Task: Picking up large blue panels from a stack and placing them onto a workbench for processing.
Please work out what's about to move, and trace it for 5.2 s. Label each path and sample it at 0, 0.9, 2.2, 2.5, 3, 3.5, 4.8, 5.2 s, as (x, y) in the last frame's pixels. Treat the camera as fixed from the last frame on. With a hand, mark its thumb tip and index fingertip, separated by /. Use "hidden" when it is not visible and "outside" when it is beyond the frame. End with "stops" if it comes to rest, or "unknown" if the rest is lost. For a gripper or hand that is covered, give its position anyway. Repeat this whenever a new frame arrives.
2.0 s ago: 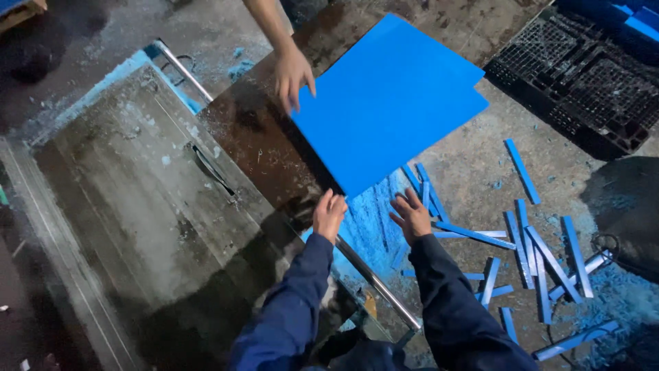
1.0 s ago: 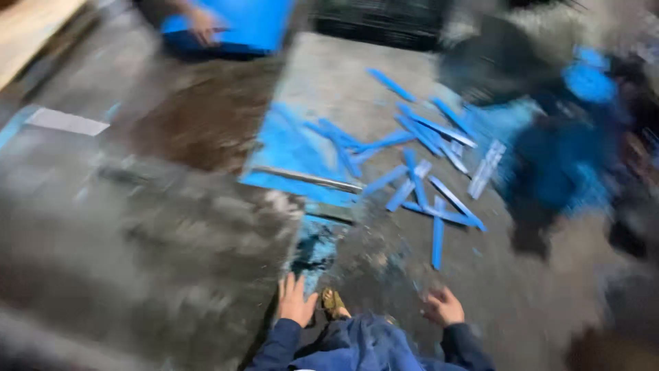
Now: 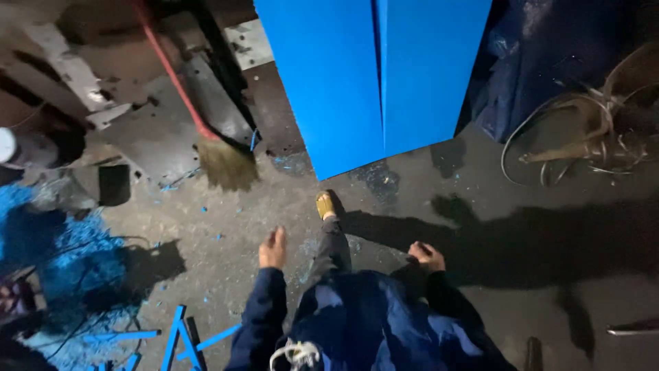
large blue rectangular panel: (430, 67) (430, 67) outside (516, 56) (374, 179) (376, 231) (385, 243) (355, 326)
left hand: (282, 230)/(283, 229) outside outside (388, 103)/(391, 105) (292, 210)/(295, 212) (295, 271)/(293, 274) (280, 349)/(279, 359) outside
right hand: (420, 247)/(419, 250) (513, 14)/(515, 20) outside (575, 35)/(585, 24) (446, 160)/(437, 154) (462, 161)/(473, 178) (444, 177)/(440, 175) (367, 174)/(360, 177)

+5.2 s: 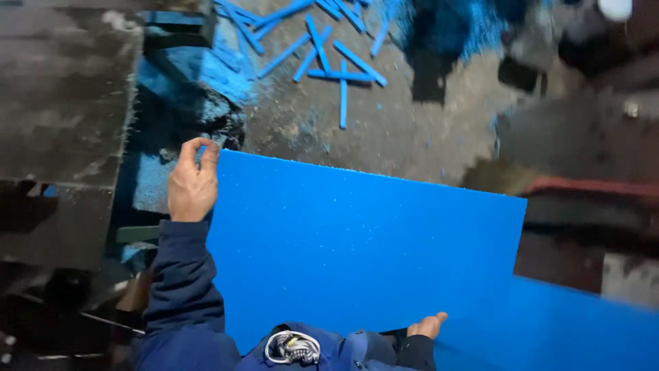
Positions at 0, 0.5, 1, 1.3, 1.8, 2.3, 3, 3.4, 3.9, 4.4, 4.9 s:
large blue rectangular panel: (360, 253) (249, 19) outside outside outside outside outside stops
left hand: (216, 144)/(208, 145) (75, 148)/(73, 151) (105, 214)/(113, 229) (133, 178)/(153, 195) (171, 83)/(182, 98) (177, 13)/(172, 28) (59, 145)/(36, 160) (10, 177)/outside (2, 177)/outside outside outside
right hand: (439, 311)/(435, 300) (422, 100)/(407, 98) outside/(302, 1) outside outside outside outside (160, 45)/(161, 20) (142, 47)/(132, 11) (125, 45)/(120, 5) (122, 45)/(117, 5)

